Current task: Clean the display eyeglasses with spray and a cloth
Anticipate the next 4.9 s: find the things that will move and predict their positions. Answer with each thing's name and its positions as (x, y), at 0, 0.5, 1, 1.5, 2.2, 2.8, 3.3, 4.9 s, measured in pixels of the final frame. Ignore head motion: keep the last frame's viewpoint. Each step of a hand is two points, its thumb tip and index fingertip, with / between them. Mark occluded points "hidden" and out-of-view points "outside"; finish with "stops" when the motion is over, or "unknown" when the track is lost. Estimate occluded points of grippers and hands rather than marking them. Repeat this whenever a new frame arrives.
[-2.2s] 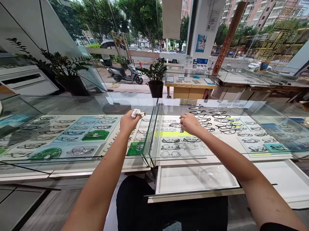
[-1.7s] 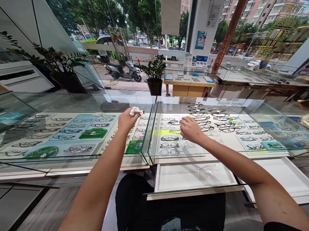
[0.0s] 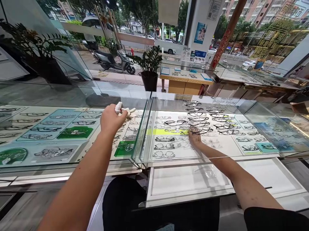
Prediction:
small white spray bottle: (118, 108) (119, 107) (117, 109) (118, 109) (117, 109) (117, 109) (117, 109) (110, 104)
black-framed eyeglasses bunch: hidden hidden (186, 132) (176, 187) (173, 114) stops
left hand: (125, 111)/(119, 113) (125, 111)/(119, 112) (124, 111)/(118, 114) (124, 112)/(119, 114) (122, 111)/(118, 113) (122, 111)/(118, 113) (122, 111)/(118, 113) (116, 108)/(109, 103)

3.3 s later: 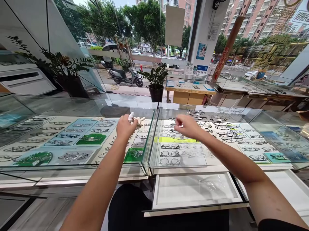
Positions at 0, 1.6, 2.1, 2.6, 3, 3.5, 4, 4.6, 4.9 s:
small white spray bottle: (131, 117) (125, 114) stops
clear-framed eyeglasses bunch: hidden hidden hidden (182, 140) (174, 197) (171, 114) (173, 110) (172, 112) (171, 118)
left hand: (135, 119)/(131, 121) (130, 117)/(125, 113) (130, 118)/(125, 113) (129, 118)/(124, 113) (132, 118)/(127, 113) (132, 119)/(127, 113) (130, 118)/(127, 114) (131, 118)/(128, 115) (131, 119)/(127, 116)

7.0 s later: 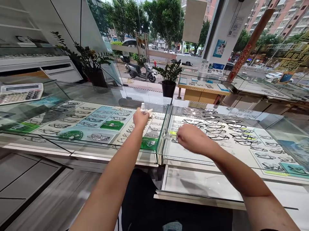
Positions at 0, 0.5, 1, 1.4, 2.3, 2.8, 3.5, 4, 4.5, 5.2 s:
thin metal-framed eyeglasses bunch: (170, 135) (166, 123) (169, 125) stops
black-framed eyeglasses bunch: hidden hidden hidden (181, 141) hidden hidden (177, 152) (185, 179) (169, 114) (167, 116)
right hand: (181, 138)/(182, 144) (173, 125)/(172, 128) (168, 129)/(169, 127) (171, 172)/(177, 176) unknown

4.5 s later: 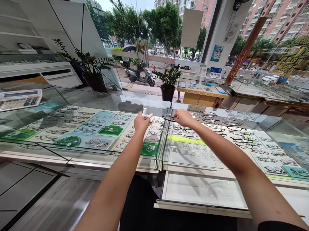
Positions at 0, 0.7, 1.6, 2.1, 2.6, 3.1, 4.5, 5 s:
clear-framed eyeglasses bunch: hidden hidden hidden hidden hidden (177, 144) (168, 110) (168, 110)
left hand: (148, 118)/(146, 118) (148, 117)/(146, 117) (146, 113)/(144, 113) (147, 111)/(142, 107) stops
right hand: (175, 118)/(174, 122) (171, 119)/(171, 121) (179, 151)/(178, 149) unknown

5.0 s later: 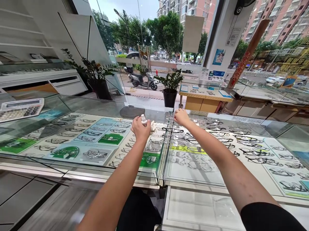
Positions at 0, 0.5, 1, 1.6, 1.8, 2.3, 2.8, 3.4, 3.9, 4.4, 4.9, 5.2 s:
small white spray bottle: (144, 121) (144, 120) (141, 120) (136, 127) (135, 128) (138, 131) stops
white display case drawer: (209, 209) (209, 209) (209, 209) (209, 209) (209, 209) (209, 209) (209, 209) (209, 207) (213, 203) (213, 199) stops
left hand: (148, 120)/(144, 117) (149, 120)/(145, 117) (147, 121)/(140, 121) (145, 129)/(136, 129) (145, 132)/(134, 129) (150, 130)/(126, 129) outside/(223, 222) (192, 215)/(199, 185) (191, 187)/(198, 177) (190, 180)/(197, 174) (224, 214)/(220, 223) (249, 229)/outside
right hand: (175, 118)/(176, 119) (176, 129)/(176, 130) (205, 207)/(219, 215) (203, 209)/(213, 213) (202, 204)/(205, 205) (211, 212)/(214, 208) (198, 199)/(197, 188) (212, 211)/(217, 210) outside/(233, 208) outside/(220, 212) outside outside

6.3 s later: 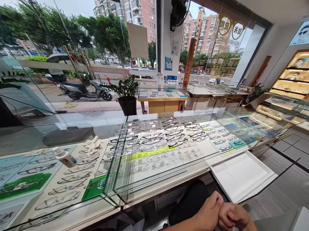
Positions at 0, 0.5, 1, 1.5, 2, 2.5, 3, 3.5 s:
white display case drawer: (241, 175) (241, 175) (241, 175) (240, 172) (234, 166) (232, 164) (231, 161) (232, 159)
left hand: (223, 197)/(222, 207) (236, 212)/(228, 227) (232, 223)/(222, 218) (226, 222)/(218, 218) (225, 222)/(216, 217) (224, 219)/(214, 216) (222, 218)/(213, 215) (215, 215)/(210, 214)
right hand: (231, 215)/(233, 225) (240, 225)/outside (283, 189)/(285, 201) (282, 185)/(270, 188) (257, 176)/(245, 176) (254, 167)/(242, 168) (240, 164)/(238, 174) (228, 157)/(228, 169)

